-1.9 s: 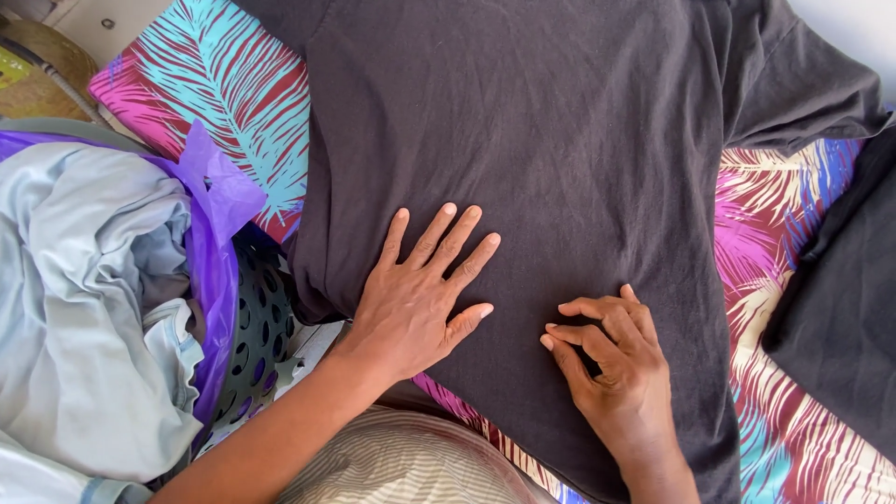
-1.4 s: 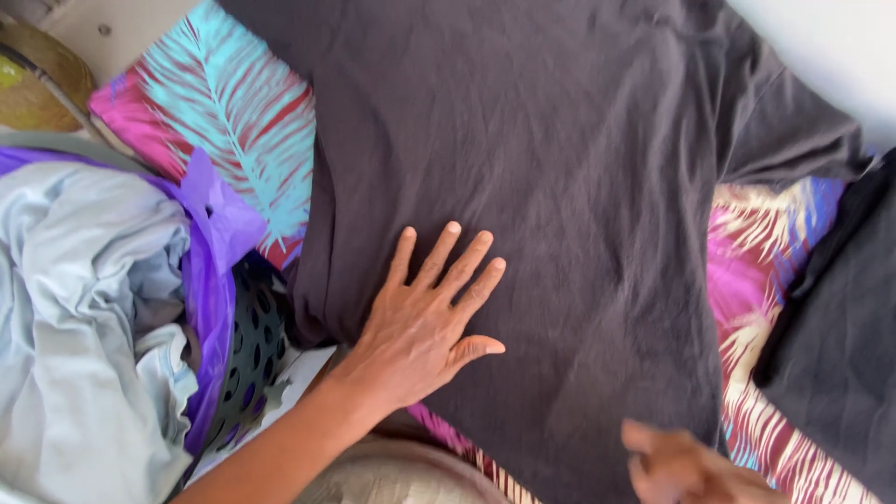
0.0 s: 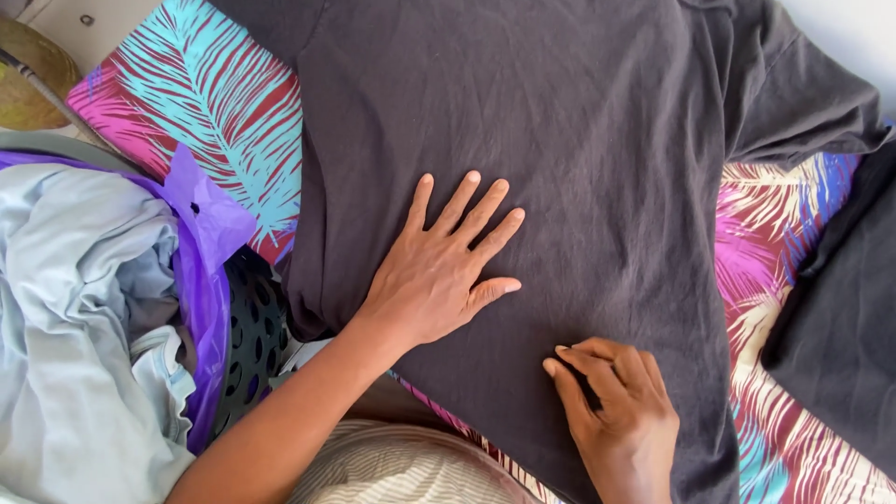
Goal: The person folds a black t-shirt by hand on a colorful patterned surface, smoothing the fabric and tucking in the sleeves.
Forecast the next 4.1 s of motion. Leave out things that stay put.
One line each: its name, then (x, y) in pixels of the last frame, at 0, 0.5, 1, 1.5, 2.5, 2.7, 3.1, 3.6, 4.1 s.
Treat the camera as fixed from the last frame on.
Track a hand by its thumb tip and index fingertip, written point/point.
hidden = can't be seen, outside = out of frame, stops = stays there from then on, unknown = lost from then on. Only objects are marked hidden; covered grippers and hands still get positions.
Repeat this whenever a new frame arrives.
black t-shirt: (518, 193) (518, 193) (504, 194) (488, 191) (506, 214) (513, 199) (495, 211) (496, 196) (503, 210)
left hand: (519, 286)/(521, 214) (543, 206)/(528, 134) outside outside outside outside (806, 214)/(838, 133) (798, 212)/(845, 128) (680, 210)/(807, 63)
right hand: (556, 360)/(562, 356) (621, 377)/(602, 385) (843, 83)/(864, 78) outside/(895, 71) outside outside (880, 164)/(880, 173) outside (894, 174)/outside

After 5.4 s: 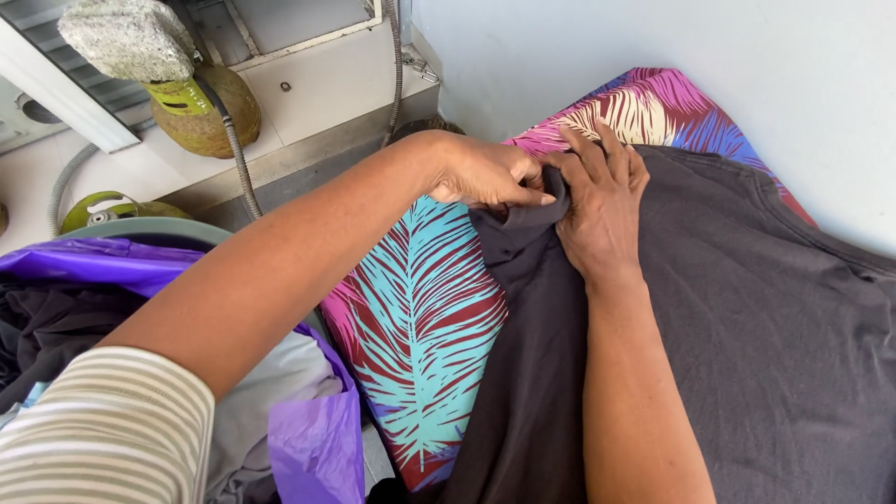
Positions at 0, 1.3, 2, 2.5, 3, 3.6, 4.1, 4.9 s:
black t-shirt: (707, 392) (700, 408) (714, 436) (700, 423) (699, 436) outside outside outside
left hand: (556, 194)/(540, 198) (516, 178)/(499, 69) (530, 52)/(493, 5) (491, 205)/(466, 178) (482, 168)/(468, 170) (457, 496)/(470, 461) outside outside
right hand: (580, 192)/(552, 157) (576, 169)/(593, 122) (626, 160)/(631, 117) (620, 144)/(625, 142) (574, 331)/(591, 272) (551, 445)/(576, 380) outside outside

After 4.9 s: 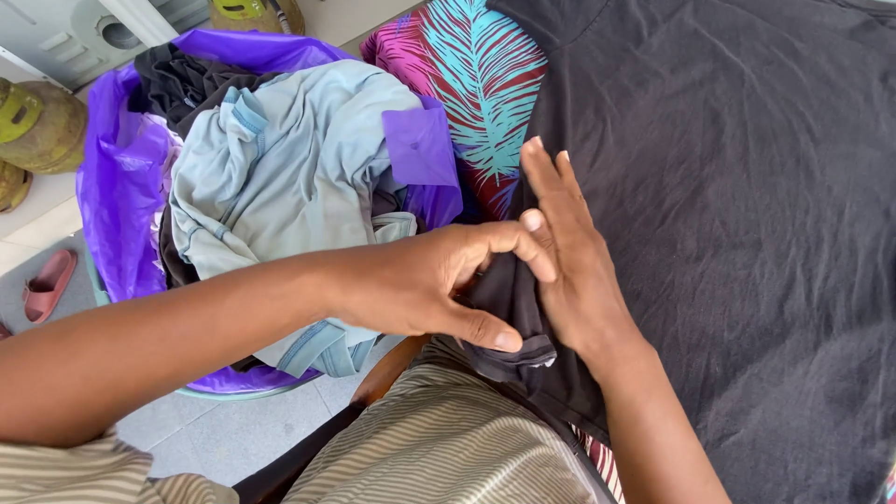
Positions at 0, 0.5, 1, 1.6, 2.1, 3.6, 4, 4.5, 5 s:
black t-shirt: (721, 210) (719, 218) (697, 214) (700, 209) (716, 223) (691, 223) (681, 223) (672, 203) (680, 213)
left hand: (516, 339)/(549, 286) (503, 379)/(523, 343) (509, 252)/(526, 240) (443, 283)/(457, 288) (302, 271)/(378, 270) (698, 267)/(688, 192) (683, 201)/(686, 145) (781, 413)/(812, 330) outside/(852, 456)
right hand: (529, 223)/(526, 155) (536, 276)/(517, 205) (515, 315)/(524, 315) (549, 297)/(526, 298) (696, 444)/(684, 431) (711, 288)/(780, 249) (822, 256)/(888, 231) (820, 341)/(877, 306) outside

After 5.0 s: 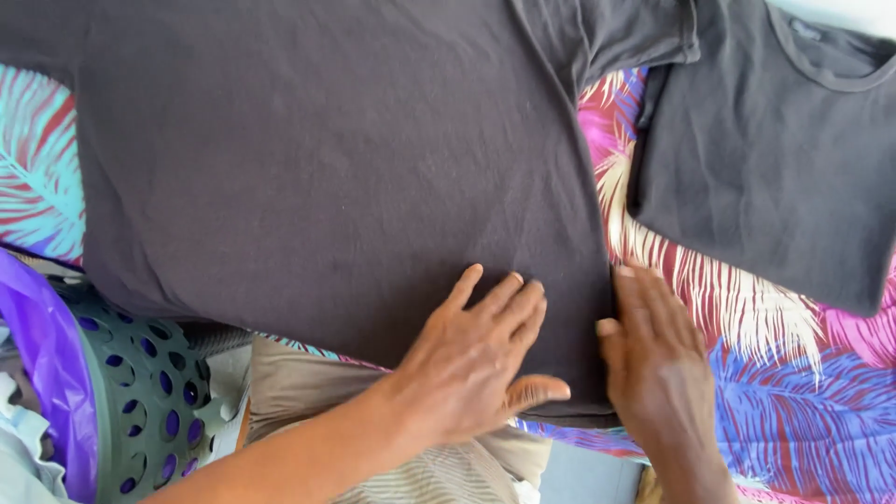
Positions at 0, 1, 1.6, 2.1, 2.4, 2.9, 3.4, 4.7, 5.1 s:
black t-shirt: (343, 154) (358, 139) (377, 116) (360, 129) (346, 115) (337, 95) (327, 107) (313, 94) (352, 89)
left hand: (567, 391)/(550, 285) outside outside outside outside outside outside outside outside
right hand: (605, 321)/(619, 268) outside outside outside outside outside outside outside outside

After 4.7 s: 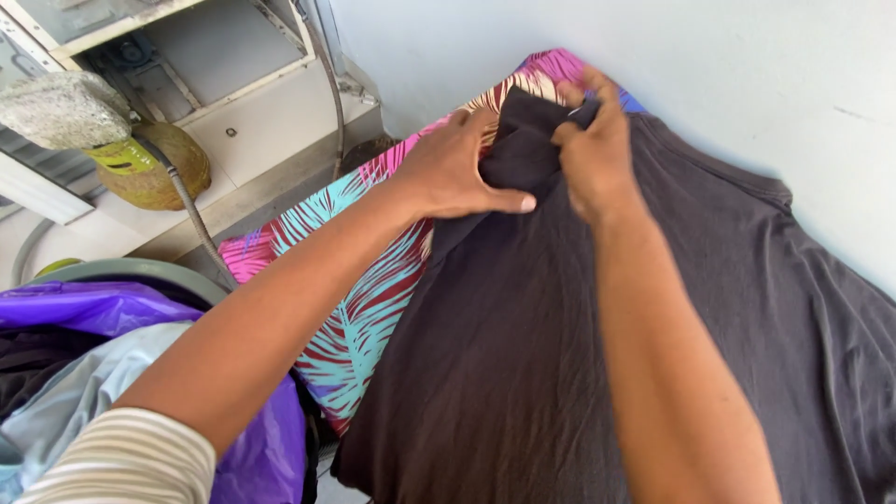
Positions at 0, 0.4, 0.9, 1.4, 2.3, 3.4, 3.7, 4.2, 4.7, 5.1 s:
black t-shirt: (595, 364) (631, 376) (647, 402) (655, 417) (669, 414) (686, 463) (714, 490) (698, 477) (706, 479) (679, 440)
left hand: (530, 198)/(507, 128) (574, 245)/(588, 216) (619, 317)/(619, 256) (539, 389)/(522, 361) (443, 451)/(414, 454) (427, 484)/(402, 470) outside outside (519, 477)/(473, 450) (504, 381)/(482, 385)
right hand: (562, 136)/(583, 70) (666, 182)/(706, 124) (743, 224)/(768, 175) (771, 259)/(784, 210) (733, 252)/(732, 212) (498, 419)/(491, 418) (604, 434)/(566, 435) outside (692, 490)/(658, 445) (688, 330)/(683, 318)

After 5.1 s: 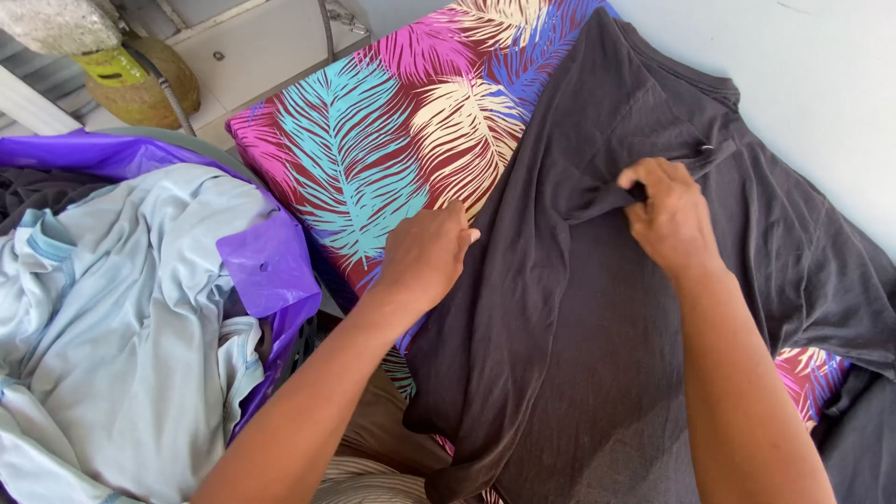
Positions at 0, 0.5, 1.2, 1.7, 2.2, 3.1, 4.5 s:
black t-shirt: (616, 280) (618, 280) (634, 274) (633, 251) (631, 258) (619, 285) (641, 370)
left hand: (475, 234)/(457, 240) (483, 254)/(460, 216) (524, 187)/(502, 199) (504, 169)/(490, 176) (503, 176)/(496, 182) (485, 297)/(469, 241) outside/(445, 466)
right hand: (634, 202)/(629, 188) (661, 212)/(648, 203) (624, 55)/(641, 51) (621, 31)/(629, 32) (610, 11)/(624, 38) (523, 296)/(491, 277) (501, 469)/(472, 446)

